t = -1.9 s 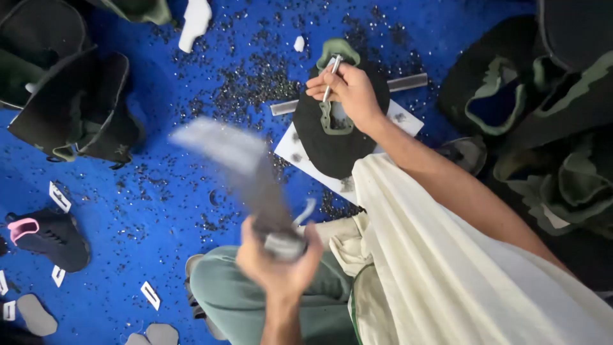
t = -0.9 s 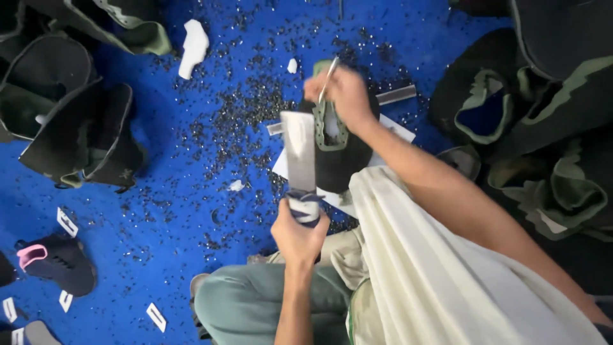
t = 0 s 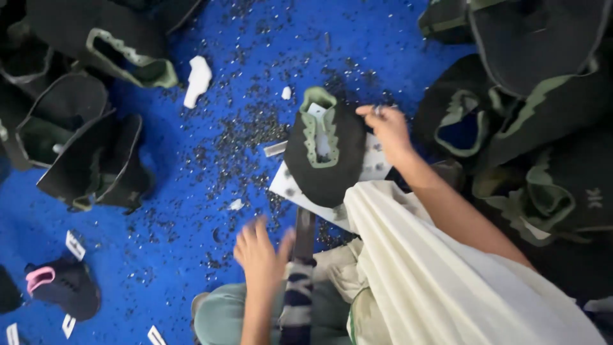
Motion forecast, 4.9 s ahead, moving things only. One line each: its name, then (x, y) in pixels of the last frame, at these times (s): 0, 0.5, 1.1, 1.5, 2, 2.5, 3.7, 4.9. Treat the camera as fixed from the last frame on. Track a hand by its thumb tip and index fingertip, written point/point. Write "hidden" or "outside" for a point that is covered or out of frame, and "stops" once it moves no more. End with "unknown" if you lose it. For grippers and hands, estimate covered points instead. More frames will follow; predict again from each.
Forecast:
flat metal bar with cloth-wrapped handle: (301, 268) (301, 268) (301, 268) (301, 268) (301, 268) (301, 268) (301, 268) (266, 259)
small steel hole punch: (376, 112) (507, 21) (499, 39) (452, 78) (391, 129) (390, 136) (354, 144) (326, 152)
black shoe upper with green trim: (536, 40) (536, 40) (564, 10) (440, 64) (254, 161) (301, 116) (313, 152) (317, 157)
left hand: (292, 233)/(264, 216) (255, 65)/(199, 35) (328, 225)/(322, 209) (357, 221)/(313, 183) (248, 186)/(248, 179) (299, 152)/(286, 135) (293, 190)/(308, 173) (301, 303)/(251, 254)
right hand: (370, 118)/(362, 113) (477, 28)/(505, 3) (491, 46)/(516, 29) (497, 102)/(470, 95) (379, 131)/(374, 125) (391, 138)/(383, 121) (356, 141)/(331, 132) (326, 157)/(324, 160)

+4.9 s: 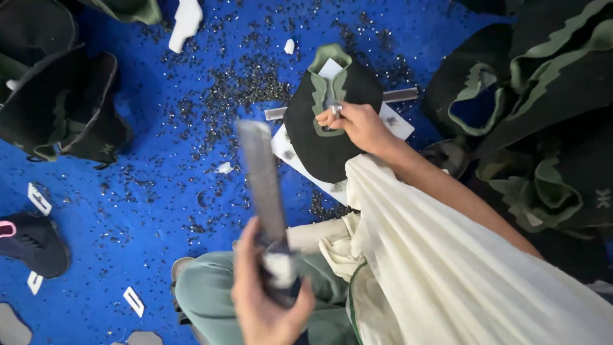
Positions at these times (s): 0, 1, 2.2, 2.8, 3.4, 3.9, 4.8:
flat metal bar with cloth-wrapped handle: (272, 230) (316, 179) (269, 169) (283, 178) (298, 179) (290, 175) (281, 162)
small steel hole punch: (335, 112) (342, 113) (348, 62) (366, 51) (318, 112) (317, 102) (324, 67)
left hand: (306, 278)/(253, 222) (330, 206)/(313, 192) (312, 203)/(286, 196) (311, 206)/(290, 203) (316, 206)/(295, 198) (311, 203)/(292, 194) (311, 189)/(292, 183)
right hand: (334, 118)/(332, 121) (337, 116)/(334, 112) (346, 54)/(337, 62) (357, 47)/(351, 52) (314, 121)/(313, 121) (310, 105)/(306, 111) (317, 71)/(313, 69)

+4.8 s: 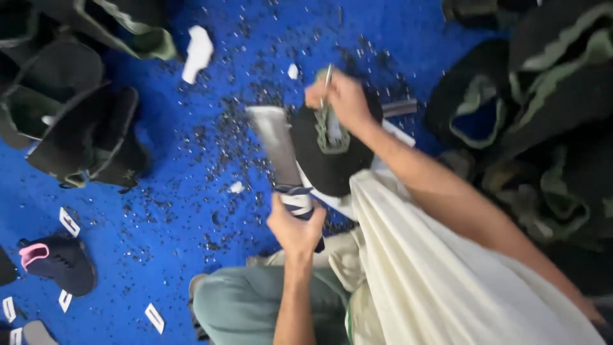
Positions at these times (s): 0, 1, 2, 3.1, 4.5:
flat metal bar with cloth-wrapped handle: (287, 174) (297, 246) (297, 246) (292, 257) (238, 294)
small steel hole punch: (327, 84) outside (349, 43) (337, 126) (342, 104)
black shoe upper with green trim: (333, 136) (330, 106) hidden hidden hidden
black shoe upper with green trim: (479, 13) outside (304, 62) (331, 135) (331, 135)
left hand: (316, 199)/(298, 193) (311, 94)/(289, 80) (280, 87)/(284, 69) (314, 285)/(283, 254) (317, 247)/(298, 241)
right hand: (320, 88)/(316, 87) outside (352, 52)/(322, 25) (333, 135)/(332, 137) (338, 104)/(333, 105)

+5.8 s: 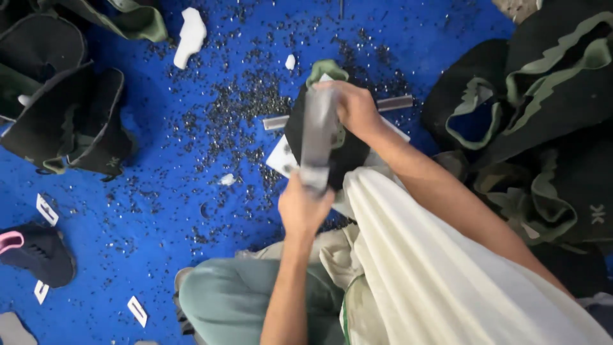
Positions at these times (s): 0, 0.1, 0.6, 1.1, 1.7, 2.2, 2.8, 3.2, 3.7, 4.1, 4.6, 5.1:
flat metal bar with cloth-wrapped handle: (316, 158) (297, 185) (275, 315) (248, 318) (269, 279) (266, 286) (272, 227) (286, 239) stops
small steel hole punch: (364, 62) (366, 59) (317, 121) (316, 111) (309, 107) (314, 92) (317, 97) (433, 102) (569, 114) (396, 131) (370, 32) (396, 60)
black shoe upper with green trim: (335, 129) (335, 129) (335, 129) (335, 129) (335, 129) (335, 129) (335, 129) (335, 129) (272, 15) hidden hidden hidden
black shoe upper with green trim: (467, 101) (467, 101) (467, 101) (467, 101) (467, 101) (467, 101) (467, 101) (467, 101) (481, 48) (310, 137) (314, 32) (330, 119)
left hand: (328, 195)/(307, 183) (321, 208)/(299, 198) (272, 322)/(242, 311) (297, 264)/(261, 260) (303, 211)/(284, 211) (311, 210)/(285, 205) (314, 193)/(287, 175) (288, 263)/(265, 238) (214, 0)/outside (285, 142)/(286, 134) (282, 63)/(296, 30) (327, 179)/(339, 152)
right hand: (327, 98)/(324, 86) (358, 64)/(346, 70) (309, 130)/(303, 127) (306, 116)/(305, 118) (309, 113)/(306, 115) (313, 98)/(309, 102) (312, 99)/(310, 94) (423, 107)/(416, 100) (520, 114)/(537, 98) (385, 140)/(374, 128) (367, 31)/outside (372, 160)/(348, 141)

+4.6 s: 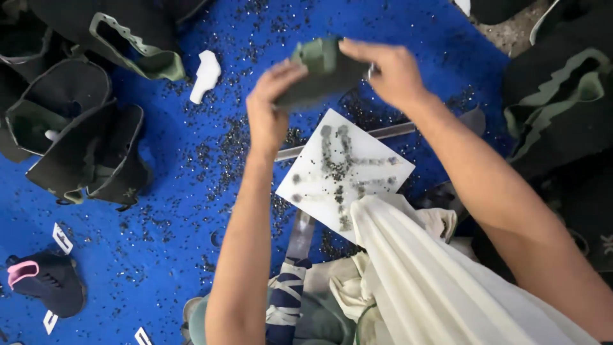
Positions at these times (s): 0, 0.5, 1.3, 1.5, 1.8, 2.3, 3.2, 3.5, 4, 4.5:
flat metal bar with cloth-wrapped handle: (295, 264) (295, 264) (295, 264) (295, 264) (302, 258) (228, 335) (310, 243) (279, 216) (289, 207) (313, 203)
small steel hole punch: (371, 71) (397, 94) (428, 121) (366, 130) (348, 143) (344, 156) (345, 160) (351, 124) (350, 106) (357, 97)
black shoe upper with green trim: (319, 75) (336, 149) (347, 149) (342, 150) stops
left hand: (290, 101)/(303, 72) (334, 205)/(345, 180) (323, 160)/(302, 144) (309, 216)/(288, 194) (310, 281)/(285, 246) (299, 311)/(243, 275) (334, 233)/(322, 225) (325, 245)/(297, 241) (324, 238)/(300, 233) (334, 238)/(316, 231)
right hand: (368, 70)/(345, 44) (377, 187)/(354, 169) (416, 127)/(410, 123) (360, 138)/(354, 137) (344, 149)/(343, 153) (343, 157)/(330, 152) (347, 154)/(336, 149) (347, 120)/(341, 125) (347, 102)/(342, 109) (355, 97)/(349, 103)

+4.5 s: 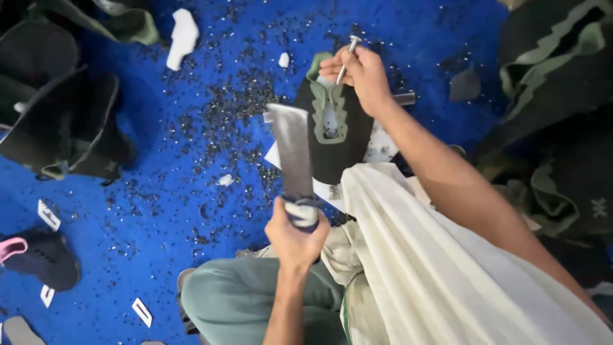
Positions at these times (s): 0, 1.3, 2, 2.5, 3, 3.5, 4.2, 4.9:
flat metal bar with cloth-wrapped handle: (298, 177) (300, 189) (224, 268) (248, 206) (274, 182) (287, 212) (290, 219) (290, 219)
small steel hole punch: (347, 59) hidden (319, 95) (322, 81) (324, 69) (376, 51) (608, 151) (393, 122)
black shoe upper with green trim: (556, 69) (556, 69) (556, 69) (556, 69) (556, 69) (556, 69) (556, 69) (320, 162)
left hand: (322, 213)/(304, 206) (320, 211)/(301, 208) (315, 237)/(287, 235) (305, 218)/(277, 215) (310, 210)/(285, 210) (303, 238)/(278, 229) outside (307, 151)/(302, 139)
right hand: (344, 60)/(338, 67) (314, 131)/(306, 130) (313, 94)/(308, 97) (317, 76)/(315, 83) (319, 62)/(312, 66) (366, 61)/(356, 67) (571, 131)/outside (364, 143)/(375, 106)

